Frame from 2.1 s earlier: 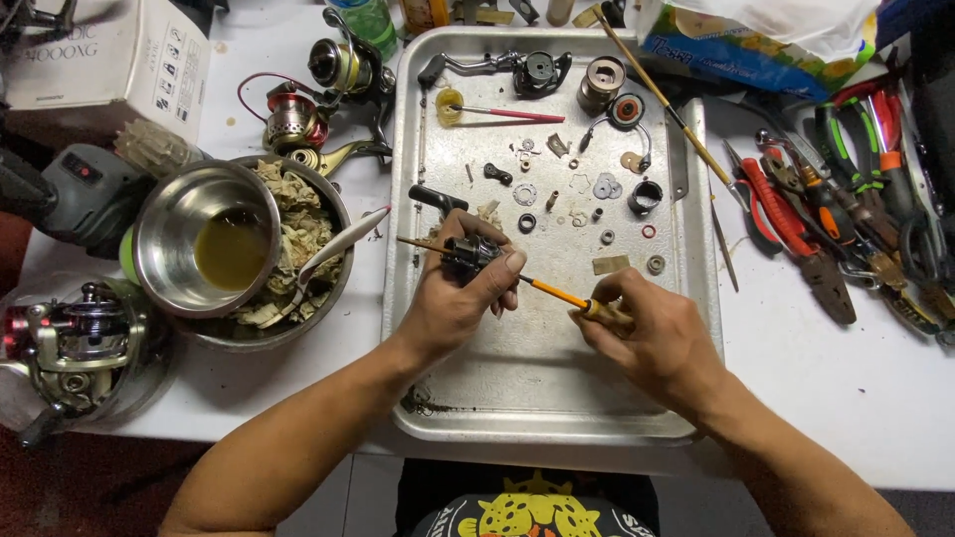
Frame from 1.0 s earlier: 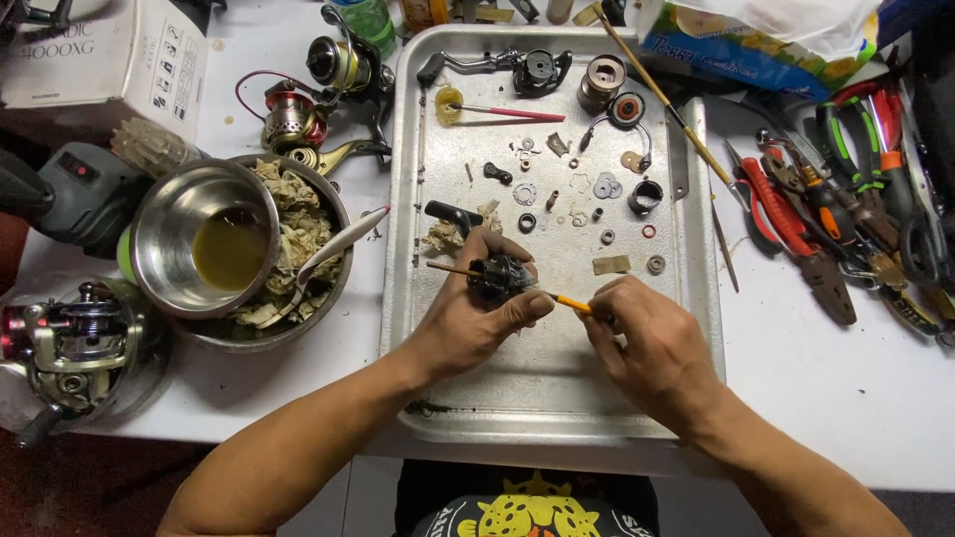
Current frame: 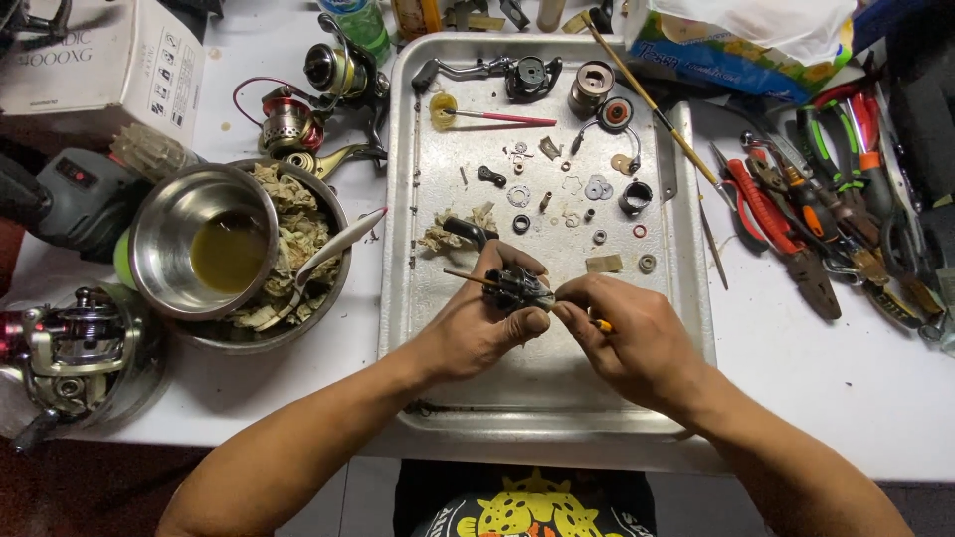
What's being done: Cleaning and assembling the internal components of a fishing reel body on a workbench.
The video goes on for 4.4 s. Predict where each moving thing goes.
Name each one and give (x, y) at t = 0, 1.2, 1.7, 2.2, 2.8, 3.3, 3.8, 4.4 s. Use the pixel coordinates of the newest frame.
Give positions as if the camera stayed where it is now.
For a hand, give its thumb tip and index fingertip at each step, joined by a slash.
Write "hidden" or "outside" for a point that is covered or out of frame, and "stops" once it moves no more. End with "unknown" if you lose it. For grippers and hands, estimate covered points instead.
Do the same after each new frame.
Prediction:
black fishing reel body: (510, 286) (499, 285) (495, 274) (496, 275) (476, 266) (489, 283) (490, 283) (482, 280)
orange and yellow screwdriver: (601, 324) (698, 236) (601, 320) (600, 328) (635, 302) (617, 310) (691, 186) (642, 103)
small metallic reel rear cover: (542, 294) (529, 289) (523, 287) (531, 293) (569, 303) (555, 321) (630, 202) (592, 124)
left hand: (548, 315)/(538, 274) (541, 310)/(530, 273) (501, 273)/(523, 264) (516, 269)/(528, 263) (479, 268)/(504, 239) (492, 304)/(523, 263) (520, 307)/(525, 252) (500, 305)/(517, 252)
right hand: (563, 302)/(556, 305) (684, 245)/(695, 241) (533, 320)/(552, 279) (550, 298)/(549, 294) (575, 291)/(572, 323) (552, 309)/(554, 336) (630, 195)/(637, 194) (591, 117)/(624, 125)

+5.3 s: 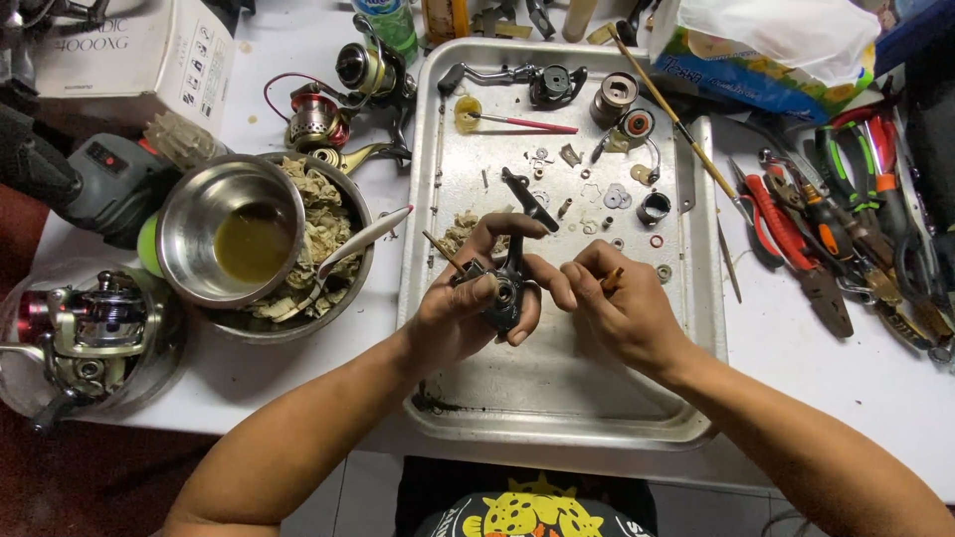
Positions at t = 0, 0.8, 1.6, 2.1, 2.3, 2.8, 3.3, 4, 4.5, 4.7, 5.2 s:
black fishing reel body: (500, 292) (505, 287) (504, 268) (503, 263) (498, 260) (500, 257) (505, 270) (506, 276) (507, 277) stops
orange and yellow screwdriver: (610, 282) (652, 233) (626, 277) (616, 288) (615, 285) (610, 285) (605, 293) (609, 299) (609, 299) (610, 303) (602, 308)
left hand: (487, 284)/(542, 224) (514, 304)/(529, 221) (524, 313)/(528, 191) (521, 291)/(546, 205) (482, 246)/(535, 197) (469, 222)/(535, 197) (547, 300)/(547, 217) (559, 304)/(544, 226) (558, 308)/(537, 230) (561, 314)/(535, 240) (563, 319)/(537, 241)
right hand: (576, 267)/(577, 286) (657, 280)/(669, 229) (654, 292)/(648, 274) (641, 307)/(635, 283) (639, 304)/(633, 280) (634, 302)/(628, 278) (630, 309)/(624, 286) (636, 316)/(630, 294) (634, 308)/(627, 303) (633, 304)/(622, 318) (623, 311)/(587, 312)

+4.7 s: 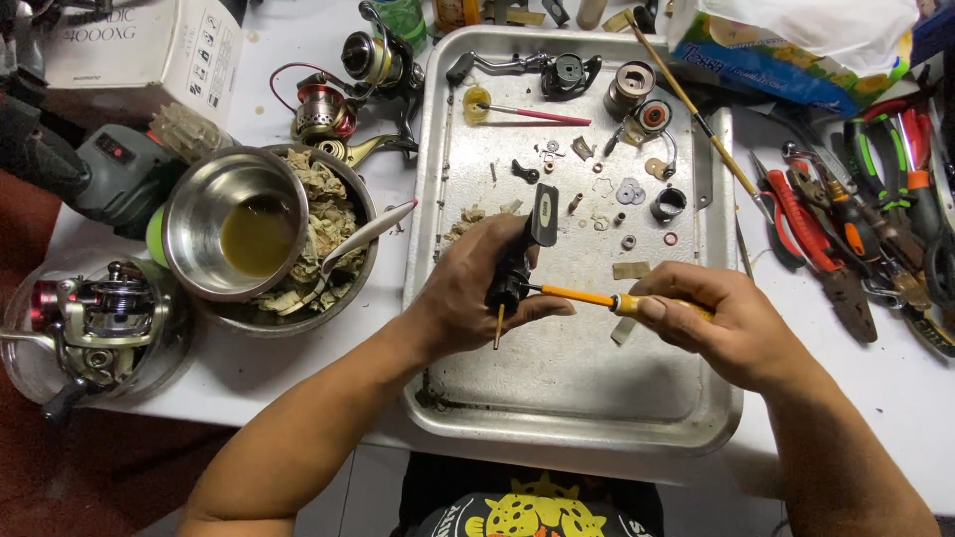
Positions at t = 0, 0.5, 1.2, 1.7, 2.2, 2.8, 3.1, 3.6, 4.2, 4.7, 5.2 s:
black fishing reel body: (510, 280) (510, 283) (510, 284) (507, 278) (506, 260) (506, 276) (513, 285) (515, 295) (509, 258) stops
orange and yellow screwdriver: (618, 303) (609, 309) (607, 306) (609, 305) (627, 291) (618, 297) (615, 306) (613, 311) (610, 280) (593, 312) (590, 323)
left hand: (565, 315)/(540, 238) (567, 320)/(542, 240) (575, 312)/(543, 239) (563, 308)/(533, 233) (541, 297)/(529, 220) (545, 292)/(548, 236) (536, 296)/(555, 254) (531, 308)/(555, 263) (551, 276)/(539, 230) (520, 232)/(537, 231) (552, 271)/(545, 244)
right hand: (642, 305)/(631, 319) (630, 312)/(593, 311) (626, 308)/(597, 294) (623, 307)/(607, 295) (633, 319)/(635, 270) (624, 323)/(614, 281) (630, 316)/(595, 305) (625, 321)/(584, 299) (623, 288)/(597, 266) (598, 336)/(584, 301) (597, 338)/(573, 316)

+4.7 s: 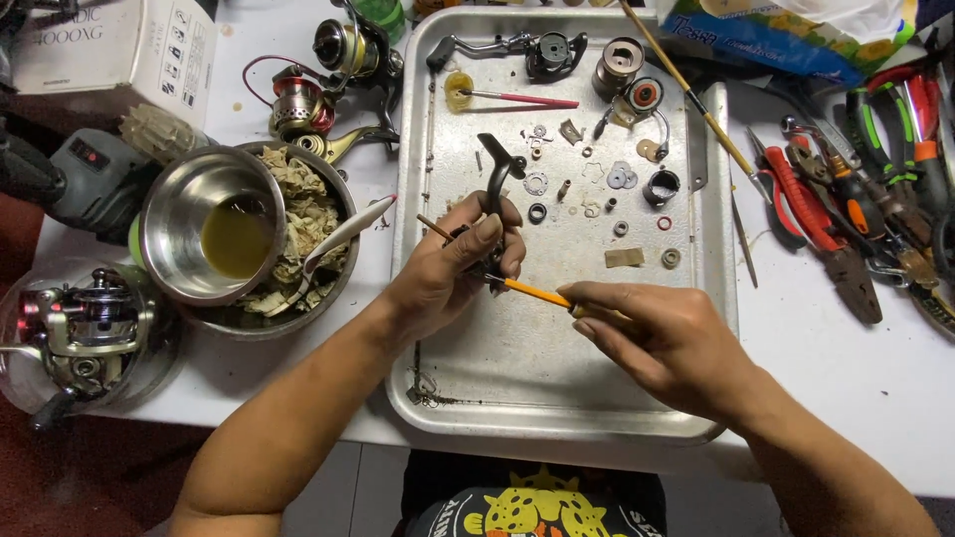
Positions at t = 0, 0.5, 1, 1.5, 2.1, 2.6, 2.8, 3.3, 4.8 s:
orange and yellow screwdriver: (576, 306) (575, 317) (557, 311) (598, 280) (579, 301) (572, 303) (568, 302) (551, 305) (580, 304)
left hand: (495, 225)/(516, 223) (529, 265)/(524, 236) (512, 266)/(517, 234) (520, 256)/(523, 229) (473, 249)/(497, 215) (498, 266)/(507, 220) (507, 272)/(515, 228) (502, 275)/(514, 235) (502, 286)/(507, 231)
right hand: (582, 330)/(567, 295) (582, 332)/(558, 309) (564, 335)/(542, 296) (619, 278)/(584, 253) (596, 335)/(592, 298) (591, 333)/(582, 304) (586, 325)/(576, 302) (571, 332)/(541, 294) (597, 327)/(580, 290)

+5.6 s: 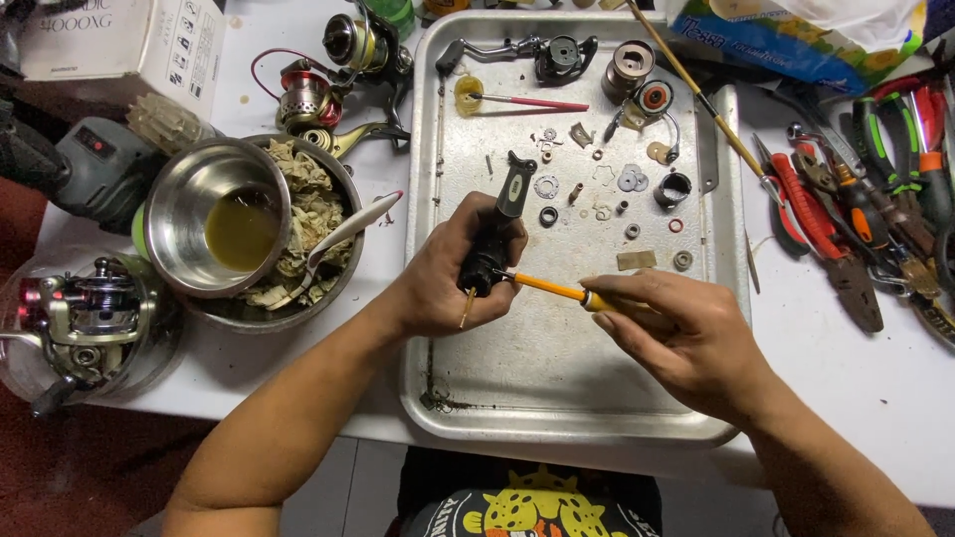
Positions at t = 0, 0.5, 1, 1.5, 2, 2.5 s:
orange and yellow screwdriver: (588, 298) (592, 288) (586, 289) (587, 274) (591, 269) (599, 265)
left hand: (509, 286)/(515, 236) (513, 283)/(515, 236) (525, 264)/(509, 229) (538, 280)/(505, 224) (543, 285)/(506, 217) (543, 274)/(510, 193)
right hand: (600, 321)/(587, 283) (595, 296)/(587, 281) (663, 270)/(612, 266) (676, 245)/(623, 258) (689, 253)/(642, 239) (676, 261)/(655, 232)

